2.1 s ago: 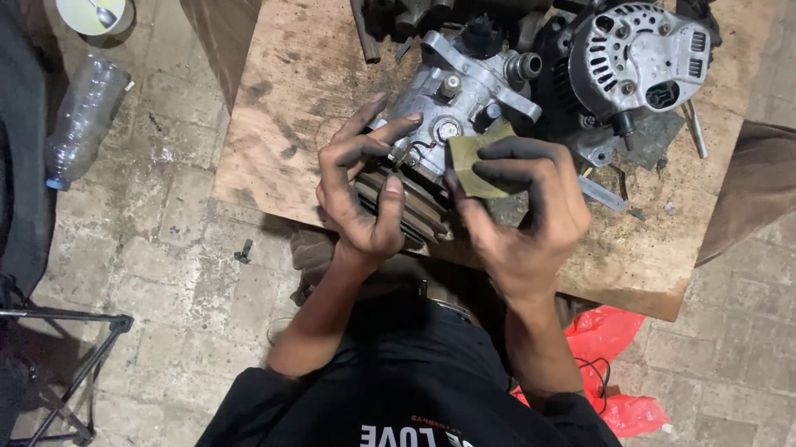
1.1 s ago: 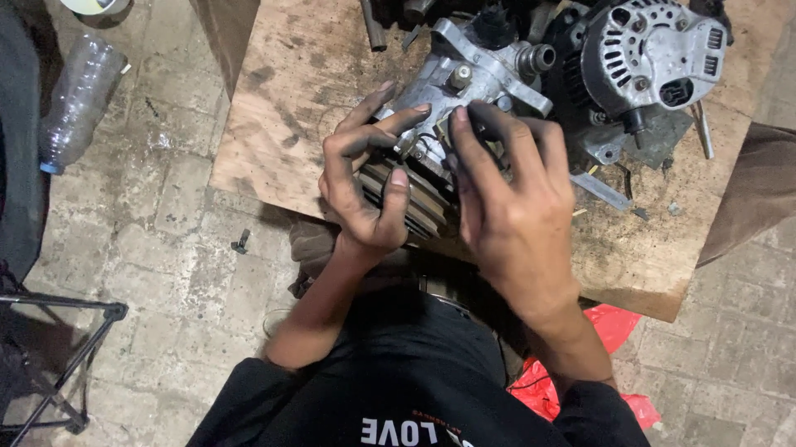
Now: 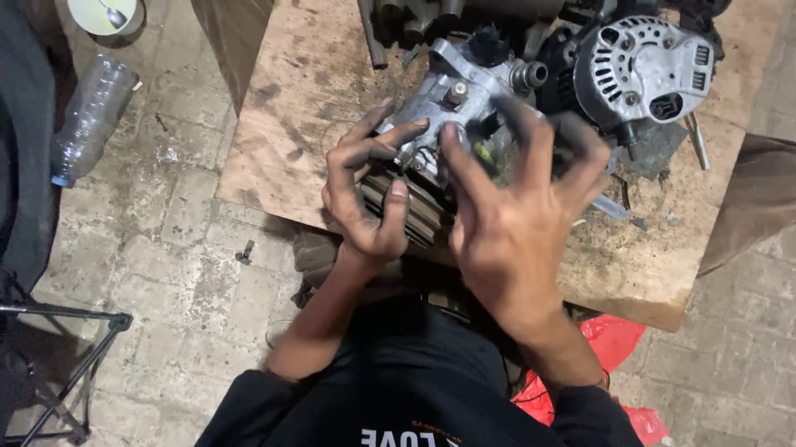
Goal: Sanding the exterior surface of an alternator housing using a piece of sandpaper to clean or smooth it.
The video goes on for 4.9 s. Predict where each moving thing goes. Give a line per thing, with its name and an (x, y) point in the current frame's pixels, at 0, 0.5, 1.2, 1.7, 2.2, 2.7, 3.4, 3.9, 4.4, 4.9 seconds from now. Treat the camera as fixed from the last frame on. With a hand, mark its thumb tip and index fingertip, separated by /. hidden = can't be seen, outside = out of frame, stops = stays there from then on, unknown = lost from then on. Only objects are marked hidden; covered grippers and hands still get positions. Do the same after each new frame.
left hand: (402, 180)/(388, 156) (401, 185)/(386, 158) (404, 184)/(387, 157) (403, 184)/(386, 156) (399, 194)/(380, 168) (399, 196)/(386, 158) (396, 201)/(382, 168) (397, 199)/(387, 164) (396, 200)/(384, 172) (396, 201)/(384, 173)
right hand: (456, 151)/(439, 123) (450, 163)/(433, 127) (446, 162)/(442, 127) (446, 156)/(443, 126) (455, 172)/(447, 117) (445, 160)/(442, 121) (433, 151)/(425, 119) (444, 167)/(434, 116) (438, 168)/(435, 123) (443, 172)/(432, 124)

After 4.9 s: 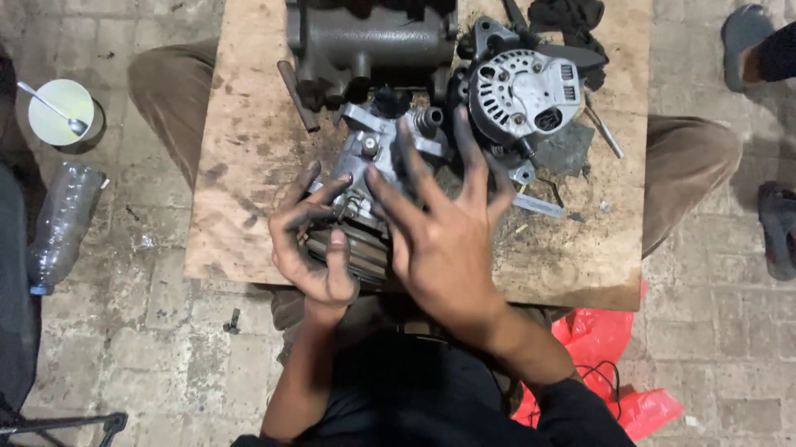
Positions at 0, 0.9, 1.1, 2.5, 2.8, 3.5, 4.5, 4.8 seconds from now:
right hand: (380, 203)/(358, 166) (388, 207)/(360, 167) (387, 205)/(349, 159) (396, 193)/(390, 164) (381, 191)/(368, 167) (376, 197)/(369, 170) (380, 209)/(366, 178) (379, 213)/(369, 190)

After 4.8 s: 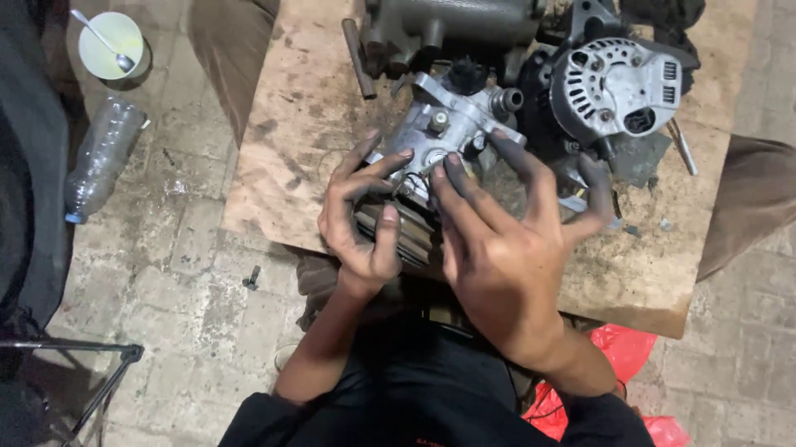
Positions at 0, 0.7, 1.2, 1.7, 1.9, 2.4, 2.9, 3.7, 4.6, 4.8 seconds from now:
small piece of sandpaper: (438, 184) (438, 180) (434, 179) (433, 180) (434, 180) (435, 181) (434, 181) (520, 201) (504, 189) (456, 169)
right hand: (434, 199)/(430, 173) (437, 192)/(432, 164) (436, 201)/(430, 160) (442, 186)/(430, 166) (443, 201)/(429, 160) (449, 201)/(432, 160) (446, 187)/(428, 162) (525, 209)/(515, 194) (478, 184)/(498, 165) (472, 200)/(464, 174)

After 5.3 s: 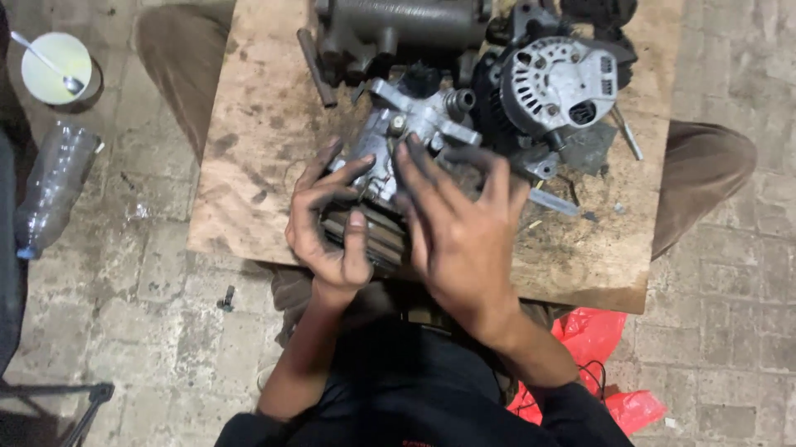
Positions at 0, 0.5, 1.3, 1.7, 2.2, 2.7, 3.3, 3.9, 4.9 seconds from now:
small piece of sandpaper: (403, 154) (398, 154) (394, 168) (385, 160) (398, 150) (398, 156) (396, 157) (392, 197) (397, 172)
right hand: (398, 196)/(399, 141) (354, 238)/(396, 145) (366, 267)/(392, 169) (368, 238)/(384, 157) (372, 221)/(394, 142) (379, 218)/(392, 146) (366, 209)/(389, 135) (364, 238)/(386, 159) (371, 232)/(379, 140)

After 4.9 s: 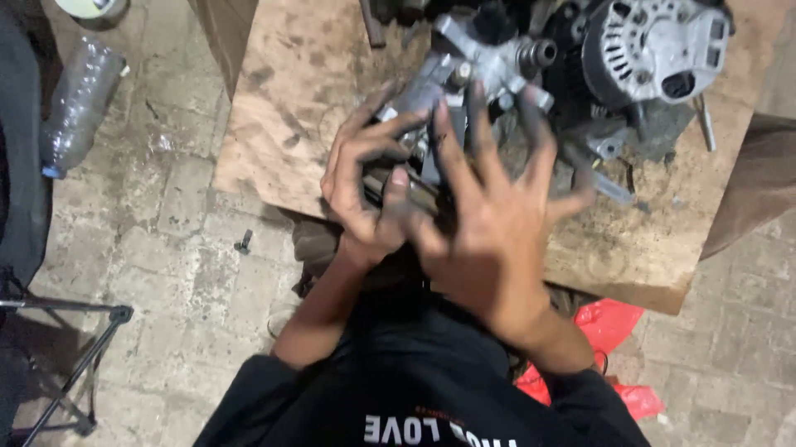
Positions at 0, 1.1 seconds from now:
left hand: (403, 167)/(406, 155) (410, 194)/(409, 166)
right hand: (405, 203)/(430, 101) (390, 199)/(447, 100)

